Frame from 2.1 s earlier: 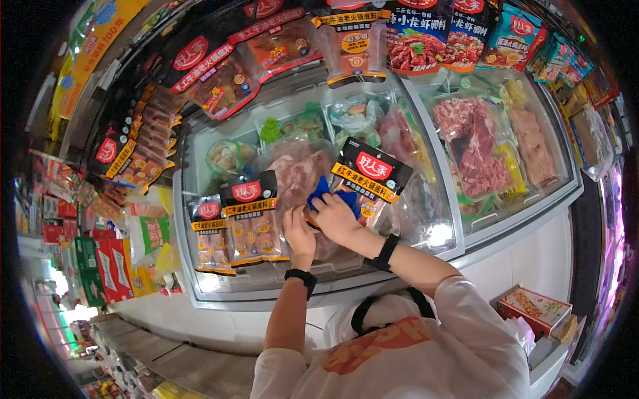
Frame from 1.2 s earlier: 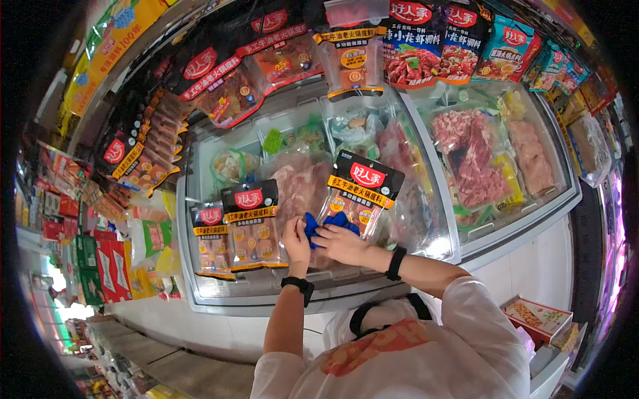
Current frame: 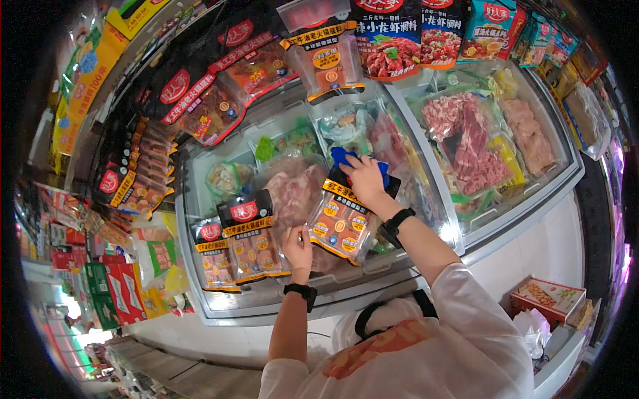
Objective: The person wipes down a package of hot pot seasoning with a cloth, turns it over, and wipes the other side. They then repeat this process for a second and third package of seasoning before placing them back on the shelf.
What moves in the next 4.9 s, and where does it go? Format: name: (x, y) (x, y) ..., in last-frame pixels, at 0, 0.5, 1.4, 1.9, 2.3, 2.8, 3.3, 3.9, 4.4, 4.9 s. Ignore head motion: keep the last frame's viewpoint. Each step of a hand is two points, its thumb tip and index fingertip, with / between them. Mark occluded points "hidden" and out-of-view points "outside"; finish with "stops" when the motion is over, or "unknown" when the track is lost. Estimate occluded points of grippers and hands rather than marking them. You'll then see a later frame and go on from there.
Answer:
blue cloth: (358, 167) (365, 180) (404, 200) (399, 200) (383, 216) (396, 224) (359, 244) (363, 201) (344, 184) (336, 238)
left hand: (304, 229)/(303, 230) (304, 226)/(303, 229) (303, 229)/(302, 230) (303, 229)/(303, 231) (302, 230)/(302, 232) (303, 229)/(302, 232) (304, 229)/(302, 237) (307, 231)/(304, 243) (308, 232)/(304, 243) (304, 232)/(305, 236)
right hand: (351, 179)/(340, 168) (362, 197)/(344, 185) (403, 217)/(390, 201) (396, 222)/(383, 205) (384, 237)/(371, 218) (395, 244)/(383, 233) (367, 263)/(351, 259) (350, 219)/(343, 206) (335, 212)/(326, 194) (334, 261)/(322, 250)

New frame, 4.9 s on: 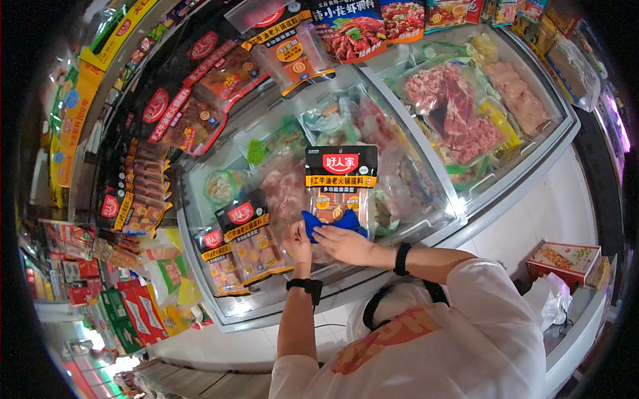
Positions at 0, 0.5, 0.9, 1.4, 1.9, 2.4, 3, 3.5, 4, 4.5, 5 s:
blue cloth: (332, 225) (338, 234) (345, 235) (376, 233) (342, 213) (331, 214) (348, 213) (390, 219) (380, 231) (380, 210) (376, 211)
right hand: (334, 249)/(320, 239) (341, 259)/(333, 252) (346, 256)/(333, 247) (376, 256)/(364, 247) (345, 235)/(333, 229) (328, 238)/(321, 235) (354, 235)/(341, 230) (389, 240)/(378, 230) (387, 250)/(375, 248) (388, 226)/(371, 219) (382, 229)/(365, 223)

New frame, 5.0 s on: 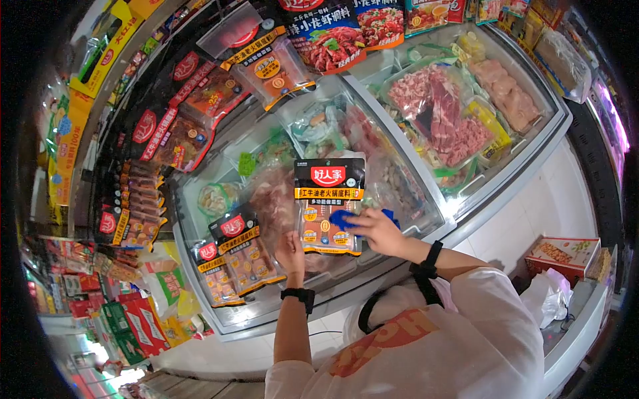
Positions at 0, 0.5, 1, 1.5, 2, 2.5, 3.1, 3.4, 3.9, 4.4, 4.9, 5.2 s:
blue cloth: (361, 219) (322, 205) (318, 228) (410, 204) (405, 190) (388, 187) (318, 224) (326, 252) (353, 244) (366, 239) (375, 224) (372, 210)
black and orange hot pot seasoning package: (329, 205) (329, 206) (328, 205) (317, 186) (345, 202) (334, 206) (330, 210) (324, 214) (326, 215) (328, 216) stops
left hand: (295, 234)/(295, 236) (295, 234)/(295, 236) (294, 234)/(295, 237) (280, 218)/(278, 217) (336, 262)/(336, 259) (299, 243)/(307, 241) (299, 241)/(310, 240) (299, 241)/(311, 239) (306, 242)/(315, 238) (302, 243)/(313, 240) stops
right hand: (368, 237)/(350, 233) (316, 227)/(310, 222) (310, 251)/(307, 249) (420, 211)/(405, 199) (412, 215)/(398, 191) (389, 205)/(376, 183) (317, 243)/(306, 229) (323, 269)/(315, 256) (360, 257)/(349, 238) (376, 248)/(366, 227) (386, 234)/(382, 211) (374, 229)/(361, 209)

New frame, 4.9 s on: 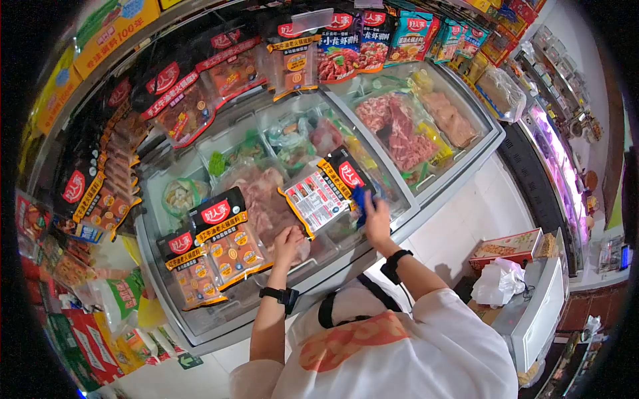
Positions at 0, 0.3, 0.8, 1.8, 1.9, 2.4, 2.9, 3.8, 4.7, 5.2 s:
blue cloth: (360, 203) (358, 192) (374, 182) (350, 161) (347, 160) (339, 156) (319, 173) (304, 180) (306, 195) (309, 195)
right hand: (370, 212)/(368, 191) (359, 209)/(350, 190) (374, 192)/(367, 176) (347, 167)/(336, 155) (344, 165)/(336, 154) (335, 163)/(328, 155) (313, 186)/(306, 182) (294, 191)/(293, 187) (301, 210)/(289, 200) (308, 216)/(294, 205)

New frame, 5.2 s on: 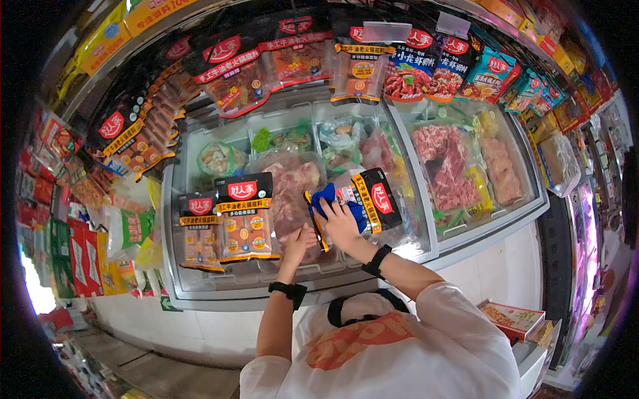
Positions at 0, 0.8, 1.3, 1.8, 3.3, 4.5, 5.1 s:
blue cloth: (335, 206) (337, 211) (338, 210) (333, 198) (428, 237) (424, 241) (416, 244)
black and orange hot pot seasoning package: (352, 208) (353, 209) (352, 209) (351, 208) (300, 170) (303, 209) (303, 209)
left hand: (305, 223)/(313, 230) (304, 224)/(311, 231) (303, 223)/(310, 231) (305, 224)/(311, 231) (305, 179)/(301, 180) (209, 211)/(205, 202) (197, 92)/(181, 94)
right hand: (327, 226)/(318, 210) (329, 225)/(318, 209) (328, 224)/(319, 209) (318, 207)/(315, 198) (419, 245)/(418, 224) (412, 249)/(415, 226) (400, 252)/(406, 233)

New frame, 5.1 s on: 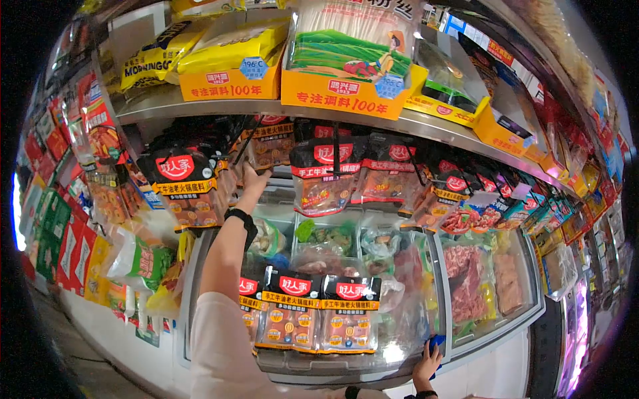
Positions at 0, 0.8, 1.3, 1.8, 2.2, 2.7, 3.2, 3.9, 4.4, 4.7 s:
blue cloth: (435, 351) (432, 352) (433, 352) (431, 354) (430, 353) (431, 350) (448, 360) (414, 309) (423, 294) (412, 290)
black and orange hot pot seasoning package: (272, 143) (262, 158) (257, 184) (246, 212) (237, 233) (376, 334) (416, 322) (433, 321) (430, 319) (427, 319)
left hand: (271, 169)/(251, 160) (250, 161)/(246, 164) (235, 197)/(236, 201) (216, 226)/(217, 229) (203, 244)/(207, 247) (342, 327)/(342, 330) (393, 320)/(388, 323) (400, 330)/(395, 332) (399, 327)/(395, 329) (395, 326)/(391, 328)
right hand: (421, 357)/(429, 342) (422, 360)/(428, 342) (420, 358)/(428, 342) (421, 358)/(426, 343) (420, 360)/(424, 344) (422, 366)/(426, 348) (444, 367)/(455, 353) (406, 320)/(404, 313) (415, 298)/(412, 295) (405, 296)/(401, 292)

